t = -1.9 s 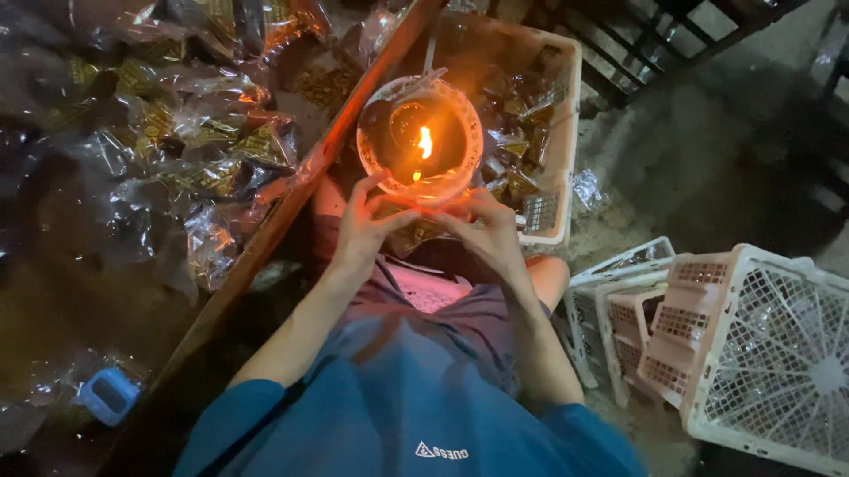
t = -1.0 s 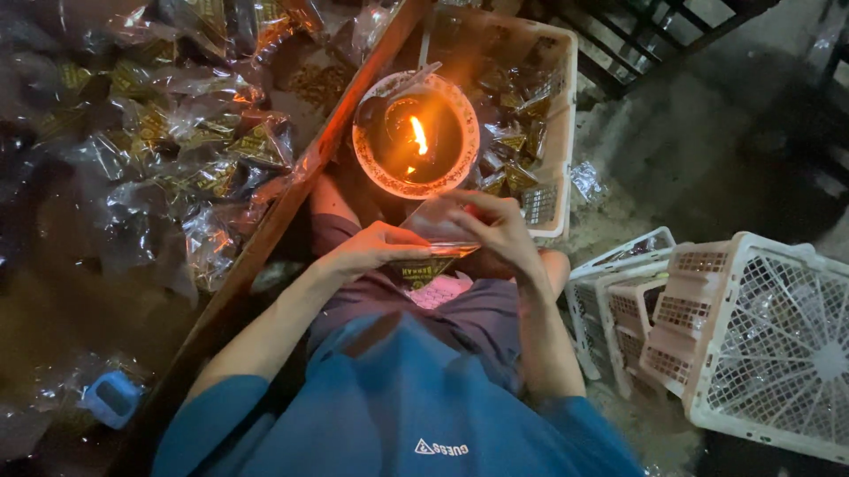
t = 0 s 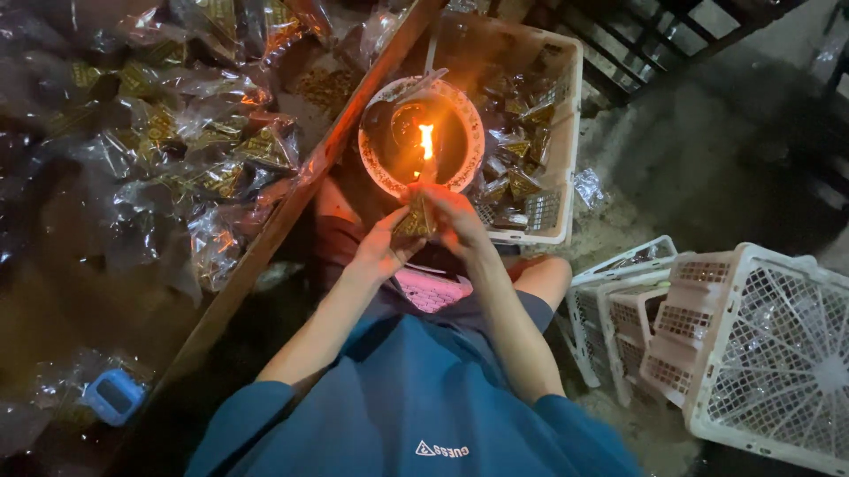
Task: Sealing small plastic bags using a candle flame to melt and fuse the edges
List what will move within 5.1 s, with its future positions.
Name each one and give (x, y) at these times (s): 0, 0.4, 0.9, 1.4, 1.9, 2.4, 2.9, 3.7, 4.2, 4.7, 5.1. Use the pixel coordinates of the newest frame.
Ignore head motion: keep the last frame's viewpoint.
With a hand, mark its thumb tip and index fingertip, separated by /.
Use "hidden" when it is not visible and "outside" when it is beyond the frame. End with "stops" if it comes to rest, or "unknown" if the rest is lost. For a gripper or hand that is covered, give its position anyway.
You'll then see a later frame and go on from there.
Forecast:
small clear snack bag with yellow label: (418, 215) (430, 197) (421, 219) hidden hidden hidden hidden hidden hidden hidden hidden
small clear snack bag with yellow label: (269, 143) (269, 143) (269, 143) (270, 142) (268, 147) (397, 211) (430, 261) (427, 246) (418, 226) (427, 191) (402, 223)
left hand: (405, 199)/(415, 210) (404, 208)/(419, 221) (403, 201)/(411, 198) (269, 151)/(277, 124) (293, 149)/(253, 125) (403, 206)/(380, 180) (408, 248)/(428, 261) (418, 248)/(420, 245) (413, 217)/(413, 207) (395, 205)/(424, 227) (390, 196)/(400, 203)
right hand: (431, 186)/(419, 183) (432, 174)/(430, 168) (411, 208)/(421, 198) (524, 176)/(532, 168) (422, 233)/(424, 216) (437, 205)/(433, 208) (431, 226)/(429, 239) (464, 234)/(462, 225) (450, 210)/(458, 208) (434, 166)/(430, 166) (414, 202)/(423, 186)

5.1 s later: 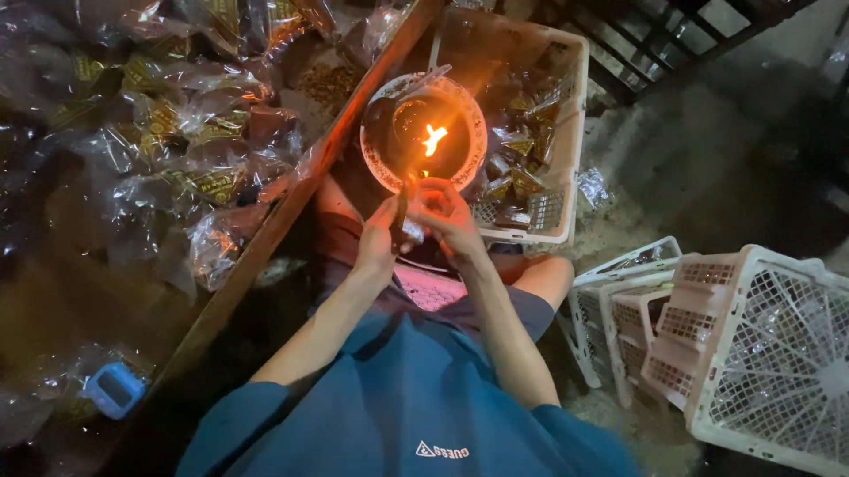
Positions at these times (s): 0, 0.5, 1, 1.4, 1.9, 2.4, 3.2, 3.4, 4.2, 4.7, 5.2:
small clear snack bag with yellow label: (272, 130) (274, 125) (267, 98) (408, 202) (471, 216) (447, 227) (418, 236) (416, 223) (414, 208) (474, 212) hidden
left hand: (393, 195)/(403, 202) (281, 129)/(267, 93) (277, 131)/(249, 113) (414, 217)/(395, 186) (420, 242)/(433, 223) (436, 227)/(444, 218) (420, 238)/(417, 233) (412, 223)/(412, 213) (394, 206)/(410, 213) (405, 202)/(406, 188) (219, 106)/(220, 89)
right hand: (417, 201)/(427, 185) (539, 174)/(543, 163) (445, 218)/(443, 212) (436, 206)/(435, 216) (478, 195)/(501, 206) (502, 194)/(516, 193) (449, 228)/(449, 226) (456, 215)/(461, 210) (420, 194)/(425, 192) (485, 191)/(484, 188) (490, 226)/(482, 219)

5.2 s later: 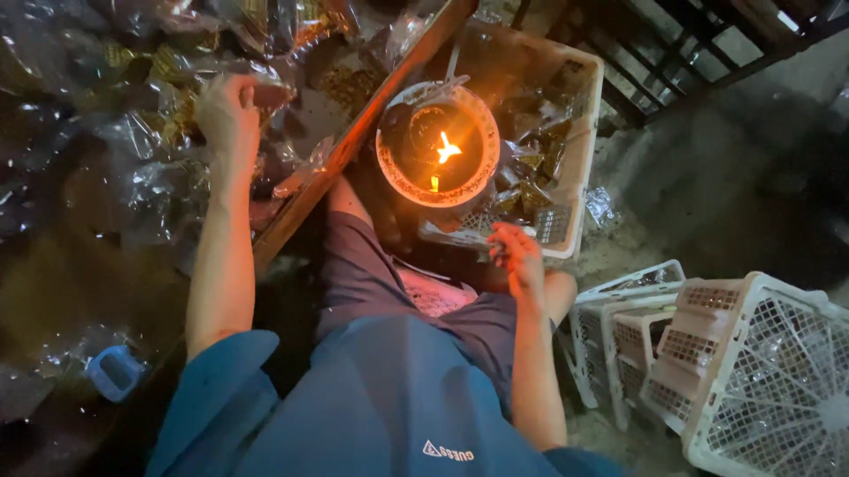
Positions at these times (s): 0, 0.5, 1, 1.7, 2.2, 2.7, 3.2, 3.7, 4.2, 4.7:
small clear snack bag with yellow label: (260, 90) (435, 254) (438, 234) (439, 275) (432, 232) (449, 204) (448, 226) hidden hidden hidden
small clear snack bag with yellow label: hidden (306, 171) (306, 171) (306, 171) (306, 171) (306, 171) (306, 171) (299, 168) (422, 236) (425, 269)
left hand: (253, 97)/(256, 80) (422, 230)/(428, 231) (435, 244)/(425, 222) (433, 272)/(435, 274) (428, 216)/(427, 212) (421, 221)/(449, 248) (442, 208)/(446, 201) (321, 174)/(297, 153) (392, 204)/(424, 223) (429, 267)/(426, 271)
right hand: (505, 234)/(498, 226) (469, 239)/(437, 236) (464, 227)/(468, 222) (466, 258)/(462, 247) (464, 215)/(469, 208) (456, 166)/(443, 177) (447, 203)/(468, 175) (544, 195)/(547, 186) (434, 226)/(438, 217) (468, 269)/(463, 274)

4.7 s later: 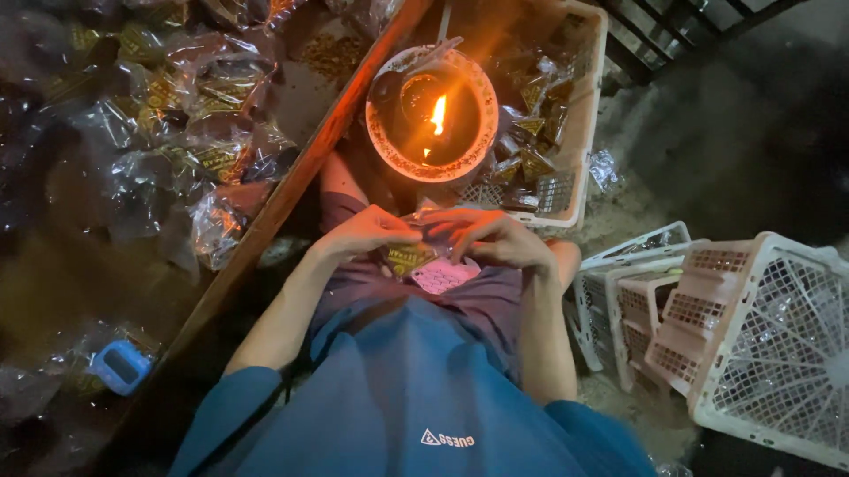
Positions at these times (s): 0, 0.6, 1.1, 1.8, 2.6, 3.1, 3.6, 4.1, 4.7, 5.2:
small clear snack bag with yellow label: (414, 249) (412, 201) (439, 171) (515, 140) hidden hidden hidden hidden hidden hidden
small clear snack bag with yellow label: (220, 159) (220, 159) (220, 159) (220, 159) (327, 165) (425, 221) (434, 216) (436, 255) (420, 246) (412, 226)
left hand: (418, 247)/(416, 252) (404, 186)/(407, 188) (418, 193)/(449, 219) (362, 147)/(359, 133) (342, 162)/(330, 163) (414, 200)/(416, 203) (418, 226)/(427, 222) (434, 251)/(438, 254) (425, 240)/(421, 237) (407, 210)/(414, 214)
right hand: (457, 247)/(453, 252) (453, 193)/(445, 175) (440, 137)/(432, 152) (517, 160)/(520, 153) (440, 213)/(437, 199) (463, 191)/(452, 207) (493, 188)/(507, 195) (462, 212)/(464, 214) (450, 229)/(443, 225) (423, 193)/(410, 195)

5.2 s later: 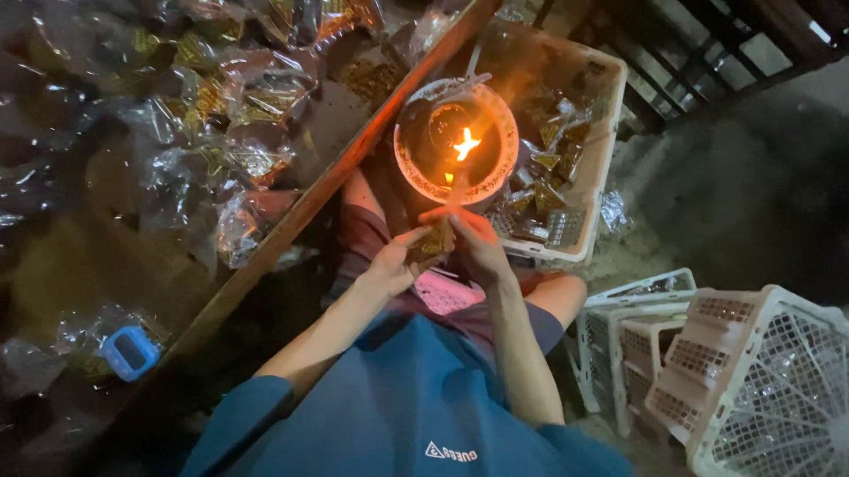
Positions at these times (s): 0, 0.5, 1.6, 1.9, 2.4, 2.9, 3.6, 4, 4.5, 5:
small clear snack bag with yellow label: (435, 238) (435, 218) hidden hidden hidden hidden hidden hidden hidden hidden
small clear snack bag with yellow label: hidden hidden (326, 33) (447, 249) (453, 257) (449, 277) (446, 230) (466, 194) (460, 229) (553, 153)
left hand: (430, 223)/(436, 227) (422, 204)/(435, 217) (323, 59)/(315, 44) (452, 240)/(449, 224) (459, 251)/(461, 245) (459, 268)/(463, 259) (446, 208)/(453, 216) (445, 206)/(466, 230) (460, 190)/(471, 185) (272, 84)/(254, 11)
right hand: (452, 208)/(438, 208) (438, 207)/(437, 222) (473, 264)/(466, 247) (458, 235)/(458, 230) (493, 227)/(495, 213) (489, 273)/(479, 272) (463, 208)/(454, 199) (478, 154)/(463, 164) (470, 207)/(488, 172) (542, 230)/(539, 211)

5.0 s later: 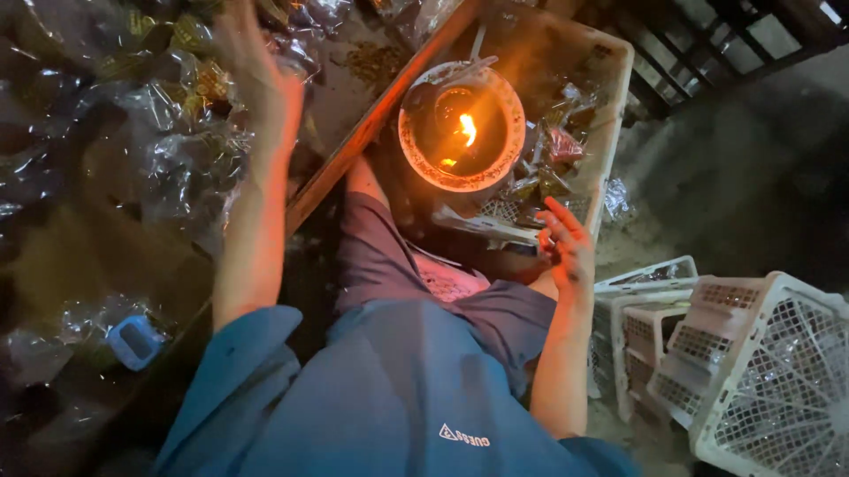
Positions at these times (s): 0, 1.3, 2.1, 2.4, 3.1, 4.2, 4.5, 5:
small clear snack bag with yellow label: hidden (443, 203) (458, 222) (459, 236) (447, 203) (570, 182) hidden hidden
small clear snack bag with yellow label: (273, 147) (273, 147) (273, 147) (273, 147) (273, 147) (270, 149) (269, 150) (445, 221)
left hand: (278, 71)/outside (433, 197)/(442, 188) (467, 197)/(459, 227) (457, 239)/(457, 232) (437, 191)/(440, 197) (358, 142)/(355, 128) (276, 139)/(273, 111) (440, 201)/(438, 182)
right hand: (550, 221)/(547, 202) (478, 199)/(512, 175) (477, 191)/(479, 211) (498, 231)/(499, 224) (460, 199)/(459, 183) (587, 166)/(605, 170) (543, 190)/(543, 185) (462, 197)/(461, 204)

